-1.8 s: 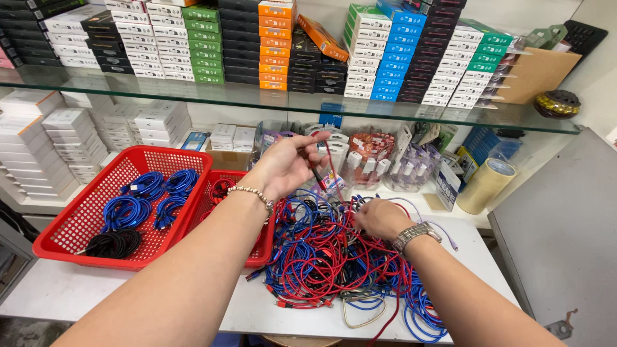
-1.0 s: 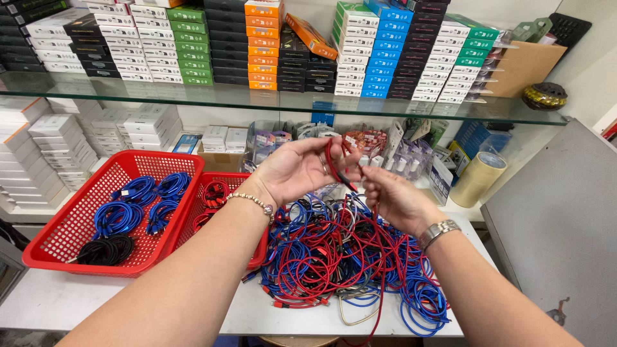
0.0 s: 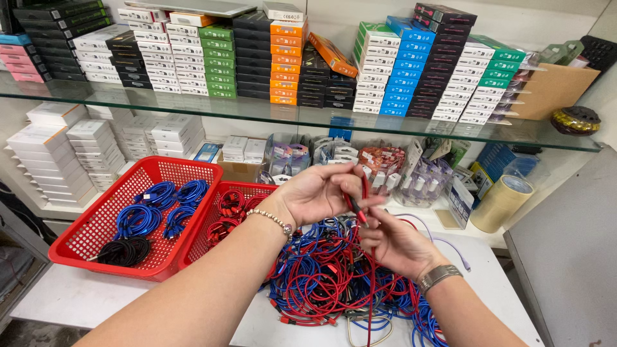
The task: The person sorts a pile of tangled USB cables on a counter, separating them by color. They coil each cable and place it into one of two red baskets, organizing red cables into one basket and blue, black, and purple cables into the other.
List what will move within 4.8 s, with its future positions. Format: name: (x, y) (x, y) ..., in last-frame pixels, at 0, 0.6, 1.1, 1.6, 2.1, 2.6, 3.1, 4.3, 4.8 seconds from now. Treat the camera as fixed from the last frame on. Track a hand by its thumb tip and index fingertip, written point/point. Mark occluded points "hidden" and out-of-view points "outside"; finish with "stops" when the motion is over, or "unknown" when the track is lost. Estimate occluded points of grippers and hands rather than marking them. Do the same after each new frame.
dark red USB cable: (360, 200) (352, 204) (349, 178) (344, 242) (351, 184) (322, 186) (341, 209) (351, 197) (339, 206)
left hand: (353, 161)/(358, 169) (338, 202)/(333, 216) (341, 150)/(347, 157) (352, 231)/(343, 251) (341, 150)/(346, 154) (328, 180)/(316, 179) (343, 187)/(349, 197) (341, 192)/(337, 183) (331, 197)/(324, 191)
right hand: (375, 203)/(371, 213) (379, 200)/(368, 210) (360, 201)/(346, 206) (356, 238)/(354, 244) (357, 204)/(344, 213) (342, 212)/(333, 221) (351, 188)/(343, 190) (354, 190)/(350, 189) (345, 206)/(335, 197)

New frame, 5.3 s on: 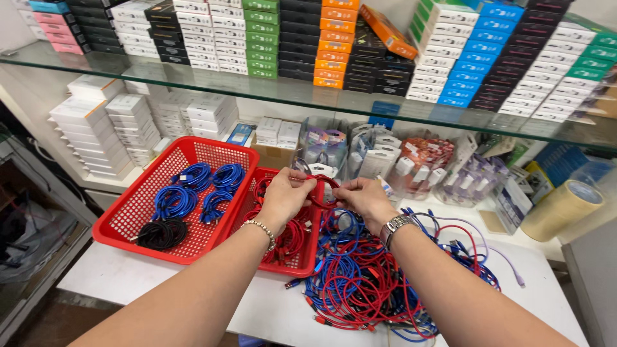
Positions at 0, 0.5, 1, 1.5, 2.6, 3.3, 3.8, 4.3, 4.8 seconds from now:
dark red USB cable: (322, 192) (271, 183) (280, 187) (270, 189) stops
light purple USB cable: (472, 236) (472, 236) (472, 236) (472, 236) (453, 226) (504, 187) (438, 192) (484, 164) (438, 209)
left hand: (314, 180)/(305, 178) (249, 192)/(249, 177) (259, 188)/(261, 183) (304, 191)/(301, 187) (443, 234)/(436, 234) (451, 241)/(443, 241) (470, 201)/(472, 205) (429, 241)/(421, 237) (476, 176)/(483, 182)
right hand: (335, 190)/(338, 191) (277, 178)/(281, 179) (287, 173)/(285, 174) (306, 185)/(310, 189) (491, 235)/(492, 225) outside/(603, 175) (444, 242)/(435, 251) (543, 162)/(517, 172) (473, 227)/(460, 236)

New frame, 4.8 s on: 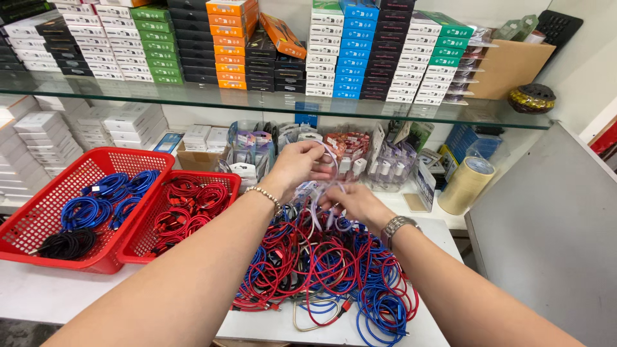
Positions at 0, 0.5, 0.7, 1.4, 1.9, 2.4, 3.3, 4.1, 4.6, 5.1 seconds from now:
light purple USB cable: (325, 188) (316, 191) (318, 179) (323, 157) (298, 178) (317, 155) (308, 150) (274, 166) (270, 162) (282, 169)
left hand: (322, 149)/(331, 154) (304, 143)/(313, 145) (263, 138)/(273, 137) (266, 148)/(276, 149) (300, 143)/(312, 146) (284, 173)/(285, 188) (267, 159)/(269, 176) (233, 148)/(246, 155) (242, 163)/(255, 163) (250, 149)/(270, 152)
right hand: (325, 193)/(321, 204) (321, 203)/(315, 201) (364, 179)/(366, 186) (428, 103)/(409, 99) (374, 197)/(387, 186) (347, 155)/(345, 155) (333, 154)/(326, 159) (292, 174)/(286, 181) (297, 160)/(302, 165) (305, 172)/(311, 179)

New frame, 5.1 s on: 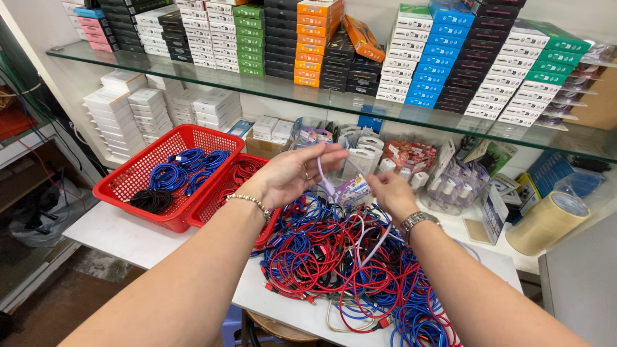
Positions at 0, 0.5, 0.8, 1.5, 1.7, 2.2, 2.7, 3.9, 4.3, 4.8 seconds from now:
light purple USB cable: (345, 169) (341, 197) (342, 181) (312, 169) (314, 167) (355, 175) (333, 157) (377, 185) (338, 159) (362, 190)
left hand: (321, 145)/(339, 151) (326, 179)/(326, 190) (339, 171)/(340, 191) (305, 132)/(322, 133) (315, 139)/(331, 146) (349, 184)/(350, 195) (322, 118)/(331, 125) (376, 159)/(389, 180) (327, 106)/(342, 118) (359, 171)/(361, 195)
right hand: (367, 176)/(372, 184) (343, 193)/(336, 204) (370, 162)/(365, 166) (319, 201)/(307, 204) (324, 199)/(317, 208) (380, 150)/(383, 158) (350, 185)/(339, 200) (395, 156)/(389, 157) (353, 190)/(339, 207) (393, 160)/(388, 165)

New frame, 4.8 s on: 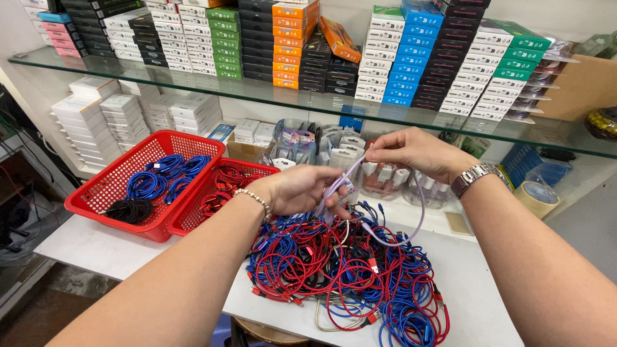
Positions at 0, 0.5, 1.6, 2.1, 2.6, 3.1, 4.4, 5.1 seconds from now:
light purple USB cable: (342, 188) (328, 140) (339, 169) (343, 156) (355, 157) (348, 160) (359, 160) (343, 178)
left hand: (338, 169)/(341, 193) (311, 97)/(320, 106) (325, 151)/(335, 164) (325, 151)/(329, 155) (337, 155)/(341, 159) (336, 156)/(336, 162) (343, 160)/(346, 166) (333, 172)/(333, 178)
right hand: (370, 157)/(366, 163) (344, 177)/(327, 185) (353, 159)/(344, 161) (379, 175)/(367, 177) (375, 171)/(372, 164) (387, 166)/(361, 169) (376, 178)/(370, 164) (352, 187)/(346, 175)

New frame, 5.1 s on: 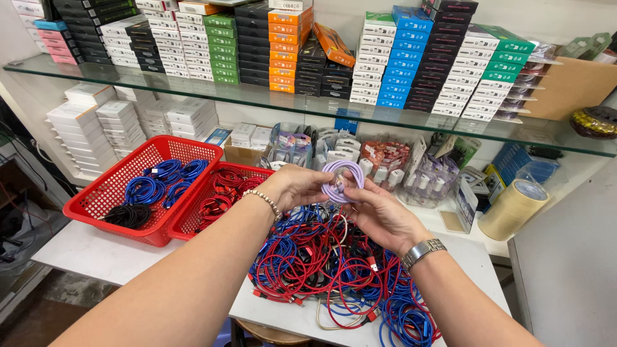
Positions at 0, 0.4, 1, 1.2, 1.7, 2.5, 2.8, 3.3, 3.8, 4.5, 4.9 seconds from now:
light purple USB cable: (342, 181) (333, 192) (262, 185) (210, 191) (147, 212) (160, 224) (154, 219) stops
bright red USB cable: (355, 280) (355, 280) (355, 280) (355, 280) (355, 280) (355, 280) (355, 280) (355, 280) (355, 280) (357, 274) (386, 197)
left hand: (332, 175)/(332, 181) (330, 192)/(316, 195) (247, 178)/(241, 176) (191, 183)/(182, 180) (128, 204)/(116, 202) (144, 200)/(145, 197) (181, 178)/(184, 178) (304, 183)/(304, 185) (347, 206)/(346, 208) (353, 235)/(349, 239) (359, 211)/(356, 237)
right hand: (351, 190)/(345, 178) (323, 194)/(324, 178) (269, 178)/(263, 173) (221, 183)/(217, 182) (150, 202)/(150, 201) (145, 201)/(155, 210) (183, 188)/(186, 186) (300, 199)/(302, 195) (364, 224)/(364, 223) (365, 266)/(371, 260) (414, 180)/(414, 186)

